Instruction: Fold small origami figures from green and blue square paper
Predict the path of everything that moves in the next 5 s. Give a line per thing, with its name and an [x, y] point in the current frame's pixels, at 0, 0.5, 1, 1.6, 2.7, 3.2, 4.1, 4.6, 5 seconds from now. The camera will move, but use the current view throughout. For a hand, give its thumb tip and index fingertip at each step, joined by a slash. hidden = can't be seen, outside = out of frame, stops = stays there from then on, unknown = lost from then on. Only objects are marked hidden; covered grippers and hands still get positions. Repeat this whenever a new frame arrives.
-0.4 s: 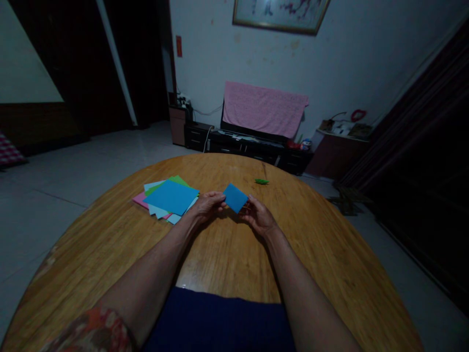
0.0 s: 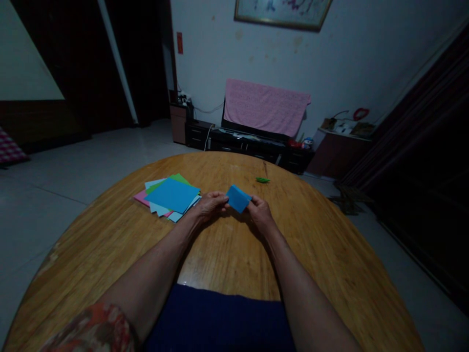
folded blue paper: [238, 199] [240, 206] stops
left hand: [230, 198]/[228, 198] [228, 212]/[235, 211] [226, 218]/[230, 219] [231, 218]/[235, 219] [231, 211]/[228, 215] [231, 212]/[228, 214] stops
right hand: [243, 199]/[242, 199] [246, 203]/[244, 203] [249, 206]/[248, 201] [249, 214]/[242, 210] [249, 221]/[243, 220] [249, 220]/[243, 221] [249, 220]/[242, 222] [247, 220]/[243, 222] [243, 216]/[245, 221]

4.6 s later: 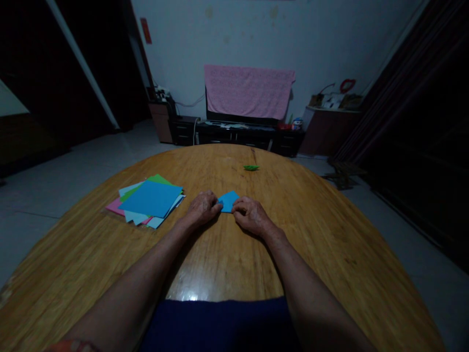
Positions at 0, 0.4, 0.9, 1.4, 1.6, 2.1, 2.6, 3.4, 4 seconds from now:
right hand: [237, 212]/[232, 215] [232, 209]/[235, 214] [232, 209]/[234, 212] [233, 209]/[234, 212] [233, 209]/[234, 212] [232, 210]/[230, 210] [230, 210]/[224, 209] [230, 211]/[225, 208] [231, 209]/[227, 206]

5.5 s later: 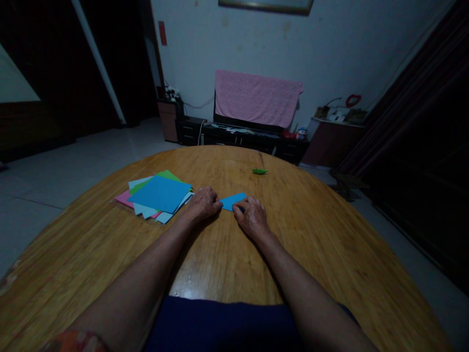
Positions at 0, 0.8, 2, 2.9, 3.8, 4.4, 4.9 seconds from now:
folded blue paper: [232, 201] [234, 201] [231, 202] [234, 204] [234, 205] [233, 209] [227, 217]
left hand: [219, 202]/[215, 205] [227, 202]/[220, 202] [214, 199]/[217, 200] [223, 204]/[228, 205] [223, 202]/[226, 202] [222, 200]/[222, 196] [222, 199]/[222, 200]
right hand: [235, 206]/[234, 208] [236, 207]/[234, 206] [236, 208]/[234, 207] [245, 207]/[238, 202] [243, 210]/[239, 196] [238, 211]/[240, 203] [233, 210]/[227, 205]

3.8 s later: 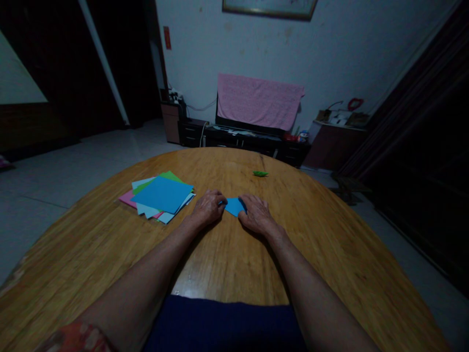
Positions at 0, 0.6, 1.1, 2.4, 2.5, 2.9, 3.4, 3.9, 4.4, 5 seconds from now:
folded blue paper: [234, 206] [234, 210] [228, 218] [226, 219] [226, 219] [226, 219] [225, 219] [226, 218] [225, 218] [225, 212]
left hand: [224, 204]/[226, 204] [223, 201]/[223, 198] [223, 201]/[223, 201] [219, 209]/[222, 202] [219, 210]/[221, 202] [219, 211]/[221, 203] [212, 208]/[220, 202] [219, 211]/[221, 203] stops
right hand: [243, 211]/[239, 198] [238, 213]/[240, 205] [234, 212]/[227, 207] [231, 215]/[223, 213] [232, 215]/[223, 213] [232, 215]/[224, 213] [232, 215]/[224, 214] [224, 233]/[222, 216] [223, 232]/[223, 226] [229, 227]/[218, 219]

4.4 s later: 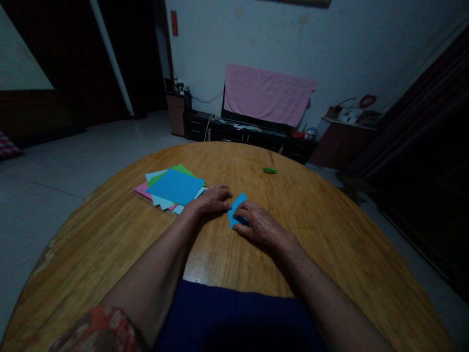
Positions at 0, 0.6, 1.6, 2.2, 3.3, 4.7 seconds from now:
folded blue paper: [236, 212] [237, 207] stops
right hand: [235, 226]/[235, 221] [241, 222]/[230, 213] [231, 214]/[232, 212] [234, 211]/[235, 212] [244, 212]/[245, 214] [246, 214]/[247, 218]

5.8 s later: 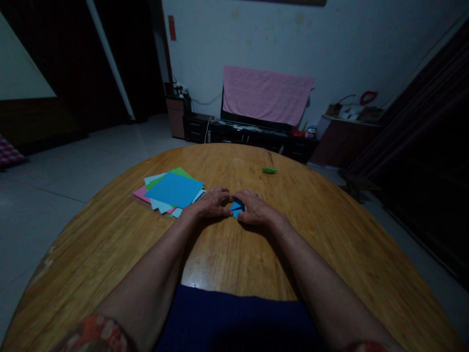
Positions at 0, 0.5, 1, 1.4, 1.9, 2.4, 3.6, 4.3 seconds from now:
folded blue paper: [237, 208] [241, 216] [245, 214] [242, 215] [241, 234] [246, 216] [245, 208] [245, 209]
left hand: [232, 213]/[232, 204] [232, 207]/[233, 207] [237, 200]/[237, 203] [238, 196]/[242, 190] [243, 205]/[244, 209] [236, 205]/[237, 207] [242, 192]/[240, 197] [244, 198]/[240, 201]
right hand: [240, 213]/[231, 200] [243, 214]/[241, 208] [251, 195]/[254, 206] [247, 200]/[254, 205] [249, 208]/[252, 213] [252, 202]/[255, 210] [248, 195]/[252, 204] [245, 197]/[245, 201]

